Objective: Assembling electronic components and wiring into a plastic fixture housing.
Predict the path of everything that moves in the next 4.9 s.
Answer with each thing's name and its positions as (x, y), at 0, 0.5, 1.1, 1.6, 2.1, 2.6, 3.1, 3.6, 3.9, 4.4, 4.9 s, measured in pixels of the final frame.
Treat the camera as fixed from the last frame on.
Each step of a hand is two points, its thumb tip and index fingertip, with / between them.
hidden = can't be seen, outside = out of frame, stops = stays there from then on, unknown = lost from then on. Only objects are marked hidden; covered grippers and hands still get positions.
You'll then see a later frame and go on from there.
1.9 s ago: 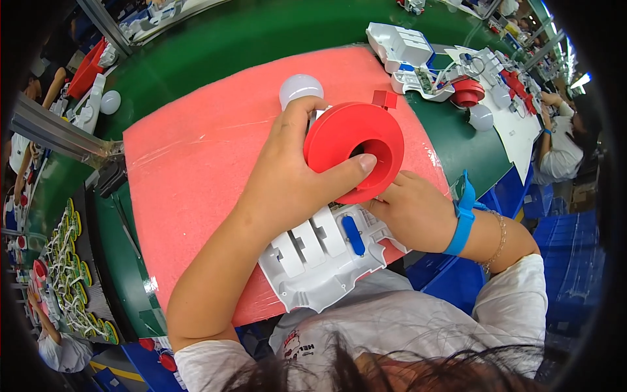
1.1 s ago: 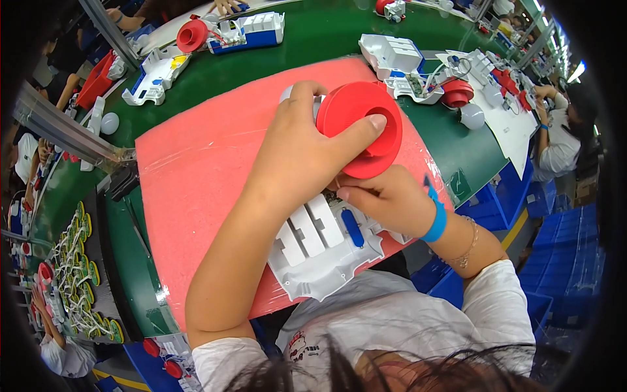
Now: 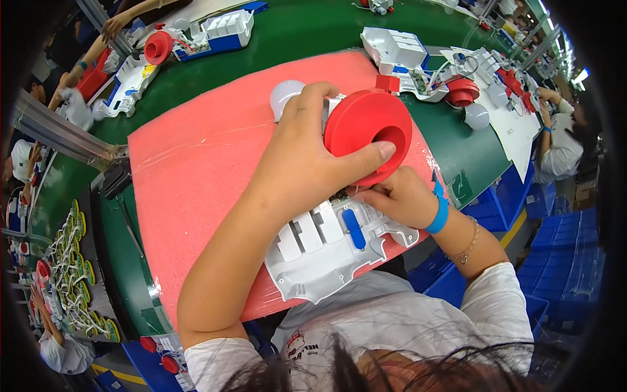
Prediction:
red round socket assembly with wired bulb: (367, 137) (365, 137) (366, 137) (372, 139) (367, 138) (364, 138) (367, 139) (368, 140) (366, 140) (353, 133) (248, 146)
left hand: (373, 149)/(329, 95) (378, 147)/(327, 98) (382, 148)/(327, 102) (380, 158)/(332, 97) (371, 152)/(325, 97) (369, 152)/(323, 97) (369, 150)/(327, 100) (372, 153)/(327, 100) (369, 153)/(326, 102) (366, 129)/(323, 110) (196, 114)/(195, 126)
right hand: (361, 199)/(354, 188) (359, 198)/(353, 191) (362, 201)/(356, 188) (358, 198)/(350, 182) (361, 200)/(349, 187) (357, 197)/(348, 183) (360, 197)/(347, 182) (363, 200)/(353, 188) (363, 200)/(352, 186) (377, 205)/(355, 190) (324, 173)/(300, 171)

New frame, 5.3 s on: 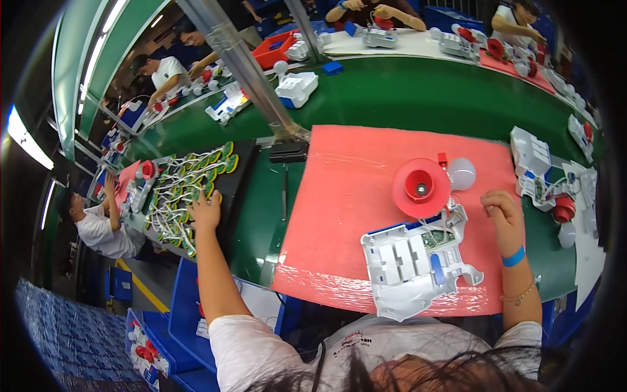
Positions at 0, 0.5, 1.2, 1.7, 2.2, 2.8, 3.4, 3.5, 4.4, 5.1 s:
white and blue plastic housing: (413, 260) (413, 260) (413, 260) (413, 260) (413, 260) (413, 260) (412, 155) (389, 110) (433, 88) (433, 88)
red round socket assembly with wired bulb: (421, 187) (421, 187) (421, 187) (421, 187) (421, 187) (421, 187) (418, 158) (417, 154) (381, 73) (381, 73)
yellow oval module with white cable: hidden (220, 198) (381, 145) (423, 185) (405, 200) (401, 254) hidden hidden (400, 91) (400, 91)
left hand: (217, 192)/(201, 189) (226, 193)/(216, 188) (401, 128)/(417, 129) (461, 192)/(461, 175) (442, 206)/(444, 187) (411, 259)/(422, 233) (415, 147)/(415, 135) (407, 99)/(400, 90) (473, 67)/(458, 42) (187, 227)/(164, 226)
right hand: (492, 206)/(485, 204) (495, 205)/(488, 202) (443, 227)/(440, 205) (431, 245)/(423, 241) (430, 250)/(425, 246) (430, 253)/(426, 246) (529, 177)/(524, 173) (505, 196)/(502, 193) (461, 237)/(455, 232) (473, 205)/(473, 209)

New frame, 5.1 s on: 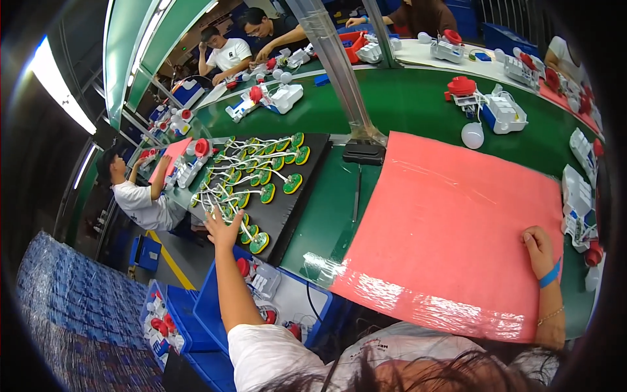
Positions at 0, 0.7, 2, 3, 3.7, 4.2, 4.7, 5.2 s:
bunch of green and yellow wired modules: (251, 235) (333, 213) (373, 231) stops
yellow oval module with white cable: hidden hidden hidden (353, 150) (419, 191) stops
yellow oval module with white cable: hidden hidden hidden hidden (284, 149) (335, 138) (328, 133) (371, 200)
left hand: (242, 212)/(216, 207) (318, 193)/(302, 181) (278, 144)/(272, 139) (333, 158)/(328, 159) (288, 148)/(277, 137) (334, 147)/(328, 140) (321, 140)/(319, 132) (355, 207)/(362, 201)
right hand: (527, 236)/(527, 240) (527, 240)/(527, 240) (524, 245)/(523, 244) (519, 241)/(518, 240) (529, 241)/(528, 242) (531, 246)/(531, 246) (524, 246)/(523, 243) (526, 199)/(530, 182)

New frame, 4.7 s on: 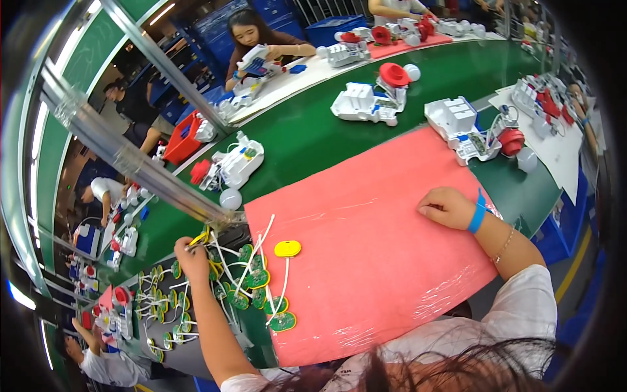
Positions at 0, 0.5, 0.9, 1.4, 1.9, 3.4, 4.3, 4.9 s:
white and blue plastic housing: (364, 105) (364, 105) (354, 113) (386, 226) (409, 234) stops
red round socket assembly with wired bulb: (394, 75) (394, 75) (394, 75) (398, 151) (410, 155) (421, 160) (431, 166) (418, 159)
yellow oval module with white cable: (199, 238) (256, 280) (269, 284) stops
left hand: (197, 247)/(191, 241) (250, 292)/(250, 285) (319, 308)/(332, 297) (414, 364)/(453, 333) (385, 173)/(361, 156) (403, 167)/(372, 154) (389, 176)/(372, 157) (397, 164)/(374, 155)
right hand: (424, 212)/(423, 209) (400, 172)/(394, 155) (381, 131)/(375, 124) (446, 247)/(439, 244) (416, 188)/(411, 181) (419, 195)/(405, 205) (418, 213)/(409, 216) (422, 214)/(418, 211)

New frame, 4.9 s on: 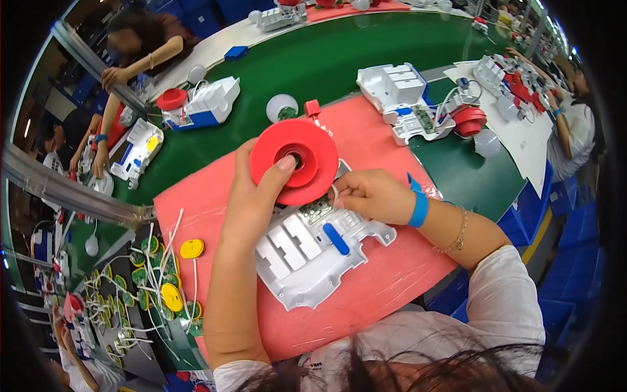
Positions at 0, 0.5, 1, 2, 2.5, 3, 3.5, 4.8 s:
red round socket assembly with wired bulb: (294, 162) (288, 160) (288, 163) (285, 154) (319, 133) (328, 133) stops
left hand: (288, 155)/(269, 141) (272, 150)/(269, 147) (271, 149)/(269, 148) (258, 141)/(266, 150) (296, 160)/(277, 140) (315, 165)/(284, 134) (311, 157)/(283, 135) (311, 161)/(285, 137)
right hand: (338, 209)/(334, 204) (339, 200)/(334, 193) (341, 205)/(338, 195) (341, 199)/(336, 188) (335, 193)/(329, 180) (348, 195)/(343, 177) (338, 185)/(332, 181) (342, 195)/(334, 193)

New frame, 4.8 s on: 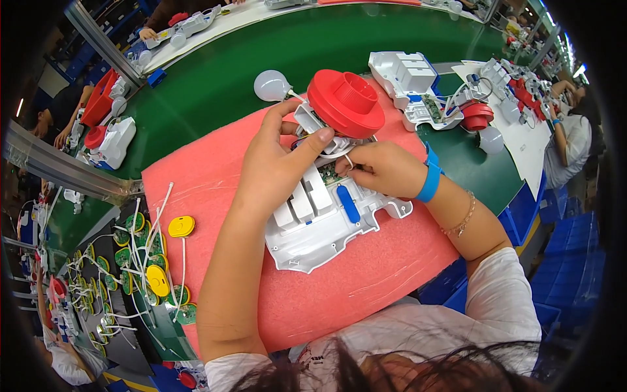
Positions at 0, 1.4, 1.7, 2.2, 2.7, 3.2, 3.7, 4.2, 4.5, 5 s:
red round socket assembly with wired bulb: (344, 105) (346, 103) (343, 103) (343, 119) (343, 115) (344, 107) (335, 115) (306, 114) stops
yellow oval module with white cable: (135, 222) (135, 222) (135, 222) (135, 222) (135, 222) (135, 222) (135, 222) (130, 225) (163, 231) (322, 245)
left hand: (329, 132)/(297, 108) (324, 131)/(298, 105) (329, 128)/(300, 107) (335, 122)/(302, 102) (329, 126)/(295, 103) (330, 128)/(296, 107) (296, 112)/(289, 100) (159, 215)/(157, 208) (162, 190)/(166, 159) (338, 198)/(349, 164)
right hand: (352, 174)/(344, 171) (352, 174)/(348, 168) (351, 168)/(349, 163) (351, 169)/(349, 163) (367, 170)/(350, 167) (368, 176)/(348, 171) (376, 181)/(355, 181) (379, 169)/(358, 169) (370, 184)/(355, 157) (340, 174)/(333, 164)

